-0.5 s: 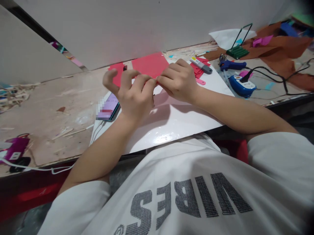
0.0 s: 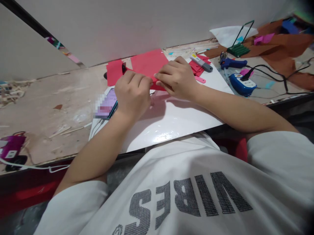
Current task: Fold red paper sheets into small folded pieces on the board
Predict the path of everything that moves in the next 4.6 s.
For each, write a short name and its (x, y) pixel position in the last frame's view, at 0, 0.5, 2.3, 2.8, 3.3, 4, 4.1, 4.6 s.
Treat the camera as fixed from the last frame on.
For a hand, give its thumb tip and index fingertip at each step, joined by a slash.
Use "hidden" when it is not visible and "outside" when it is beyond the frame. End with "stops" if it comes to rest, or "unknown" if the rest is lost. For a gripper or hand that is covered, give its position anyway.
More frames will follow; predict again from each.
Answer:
folded red paper sheet: (155, 84) (153, 78) (163, 91) (157, 87) (140, 122) (163, 106) stops
small flat pink tool: (200, 80) (200, 80) (200, 80) (200, 80) (200, 80) (186, 84) (180, 88) (176, 88)
left hand: (149, 82)/(151, 84) (144, 79)/(144, 82) (164, 103)/(165, 105) (146, 93)/(151, 94) (147, 86)/(154, 94) (169, 111)/(169, 99) (170, 111)/(168, 98) (172, 112)/(167, 96)
right hand: (155, 80)/(153, 78) (161, 72)/(159, 80) unknown

